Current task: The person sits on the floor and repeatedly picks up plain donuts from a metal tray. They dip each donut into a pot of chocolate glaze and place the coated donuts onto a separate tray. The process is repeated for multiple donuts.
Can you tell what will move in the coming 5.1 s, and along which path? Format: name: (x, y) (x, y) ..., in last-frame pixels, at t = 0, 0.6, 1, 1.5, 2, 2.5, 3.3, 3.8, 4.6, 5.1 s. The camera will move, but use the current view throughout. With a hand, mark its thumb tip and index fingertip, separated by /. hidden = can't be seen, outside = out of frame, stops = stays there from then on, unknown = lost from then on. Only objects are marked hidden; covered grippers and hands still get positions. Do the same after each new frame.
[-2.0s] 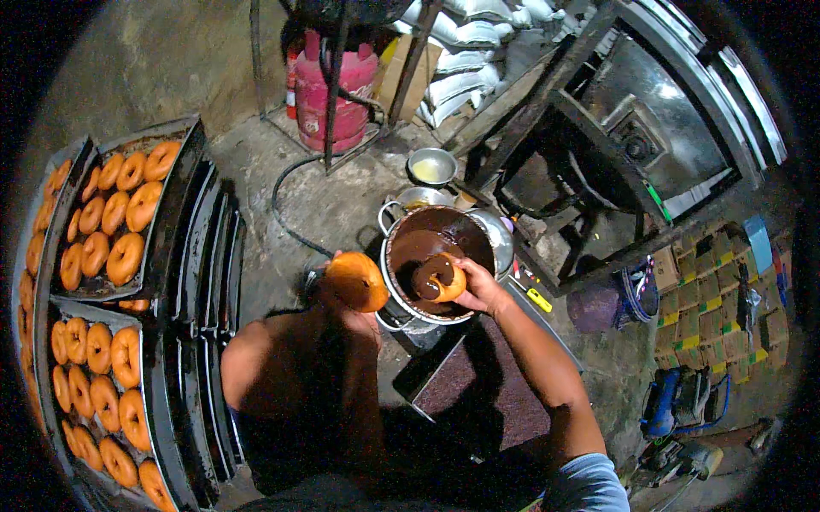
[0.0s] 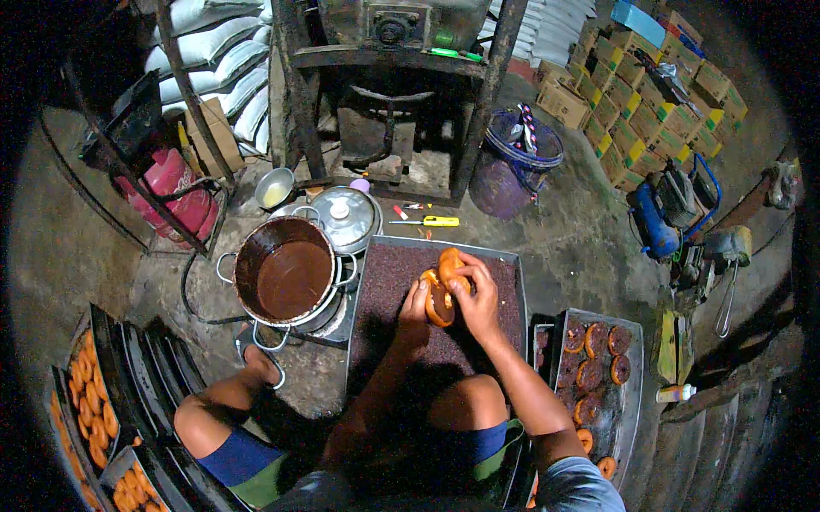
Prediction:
ring donut: (451, 268) (458, 299) (480, 307) (610, 415) (609, 395) stops
ring donut: (437, 300) (412, 311) (413, 316) (412, 316) (419, 319) (417, 320) (452, 339) (444, 330) (618, 403) (618, 435)
left hand: (422, 283)/(432, 273) (417, 332)/(424, 313) (412, 326)/(411, 308) (396, 331)/(399, 317) (399, 334)/(401, 315) (399, 338)/(401, 322) (399, 312)/(398, 309) (381, 324)/(381, 320) (466, 322)/(531, 304) outside/(692, 463)
right hand: (452, 287)/(457, 280) (460, 304)/(463, 298) (496, 305)/(491, 305) (621, 424)/(619, 420) (624, 406)/(627, 406) (507, 355)/(509, 347) (453, 315)/(451, 305) (440, 341)/(443, 330) (626, 418)/(623, 410) (620, 445)/(617, 440)

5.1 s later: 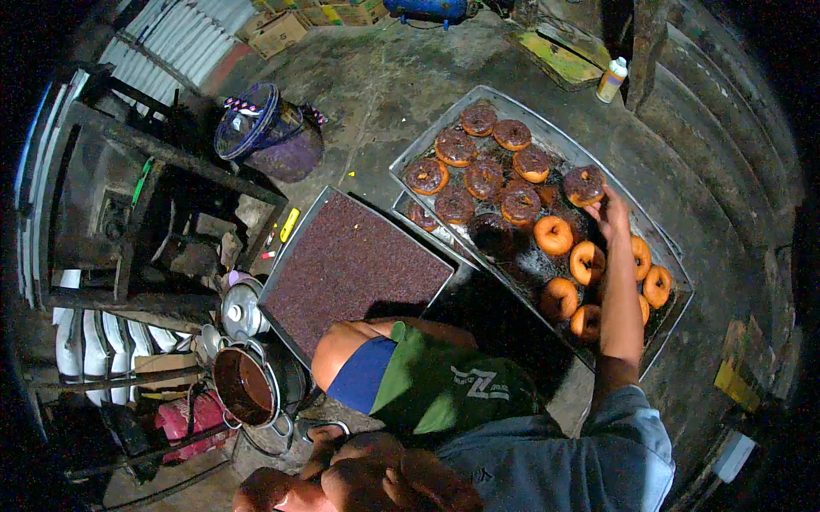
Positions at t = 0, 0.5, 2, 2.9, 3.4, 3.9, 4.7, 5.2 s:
ring donut: (584, 184) (567, 181) stops
ring donut: (553, 234) (549, 233) (243, 399) (263, 460) (251, 368) (257, 325) (268, 313) (301, 294)
ring donut: (637, 256) (637, 256) (193, 462) (241, 435) (199, 427) (211, 366) (243, 346) (242, 315)
left hand: outside/(244, 451) (225, 495)/(178, 364) (253, 379)/(234, 392) (269, 477)/(255, 460) (243, 384)/(237, 361) (246, 342)/(239, 321) (258, 335)/(250, 314) (275, 314)/(274, 296)
right hand: (603, 186)/(595, 185) (557, 232)/(565, 209) (235, 375)/(226, 360) (255, 397)/(266, 398) (262, 369)/(239, 364) (282, 327)/(255, 320) (301, 320)/(272, 319) (282, 299)/(262, 284)

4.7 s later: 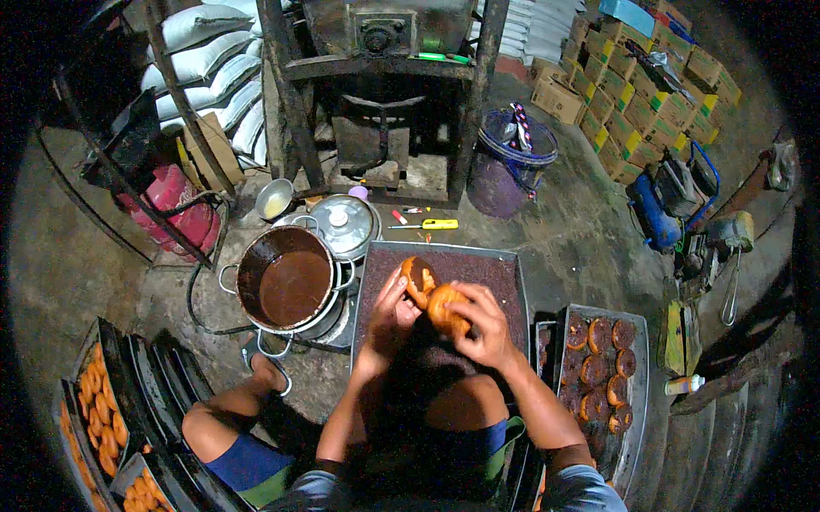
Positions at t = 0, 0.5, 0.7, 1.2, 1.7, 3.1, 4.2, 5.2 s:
ring donut: (418, 280) (441, 297) (439, 296) (410, 306) (426, 322) (572, 440) stops
ring donut: (448, 308) (459, 281) (465, 281) (453, 307) (572, 369) (595, 438) stops
ring donut: hidden hidden hidden hidden (586, 472) (586, 472) (414, 292) (249, 344)
ring donut: hidden hidden hidden hidden hidden (541, 475) (448, 270) (291, 294)
left hand: (410, 292)/(417, 267) (434, 295)/(437, 278) (454, 314)/(448, 287) (416, 322)/(408, 297) (425, 332)/(428, 317) (463, 304)/(465, 301) (372, 279)/(406, 269) (186, 369)/(191, 339)
right hand: (458, 330)/(449, 304) (461, 297)/(467, 270) (478, 278)/(472, 274) (454, 316)/(453, 309) (586, 381)/(584, 377) (600, 442)/(597, 439) (434, 289)/(451, 264) (290, 301)/(275, 285)

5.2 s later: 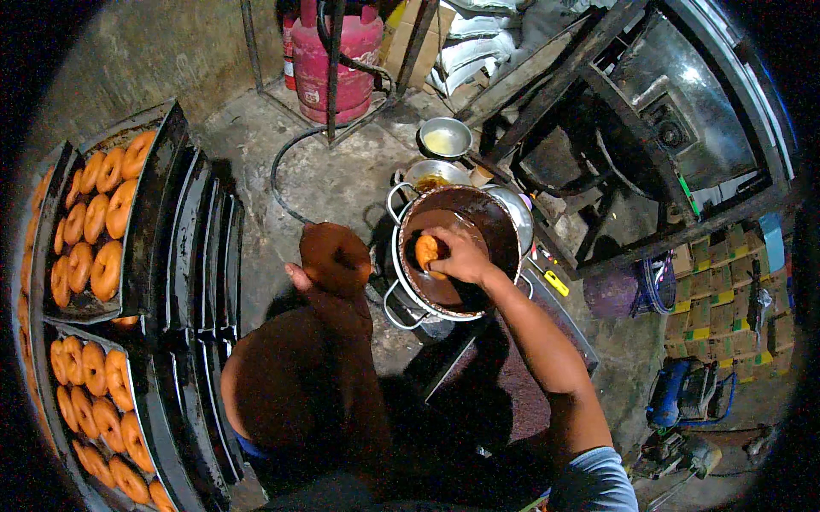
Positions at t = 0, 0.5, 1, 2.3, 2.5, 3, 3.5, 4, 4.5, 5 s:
ring donut: (334, 257) (446, 272) (534, 306) (498, 344) (487, 346) (476, 342) (615, 387) (487, 491) (498, 479) hidden
ring donut: (429, 252) (528, 284) (580, 366) (571, 368) (534, 372) (582, 424) outside outside outside hidden
ring donut: outside outside outside outside outside outside outside outside outside (646, 505)
left hand: (281, 268)/(307, 230) (428, 266)/(450, 251) (550, 308)/(560, 302) (532, 383)/(549, 366) (512, 371)/(523, 358) (487, 376)/(493, 371) (609, 348)/(601, 349) outside outside (662, 462)/(659, 484)
right hand: (432, 262)/(427, 233) (547, 288)/(523, 255) (569, 383)/(590, 352) (568, 368)/(570, 365) (522, 377)/(530, 370) (580, 430)/(579, 424) outside outside outside (633, 509)/(648, 511)

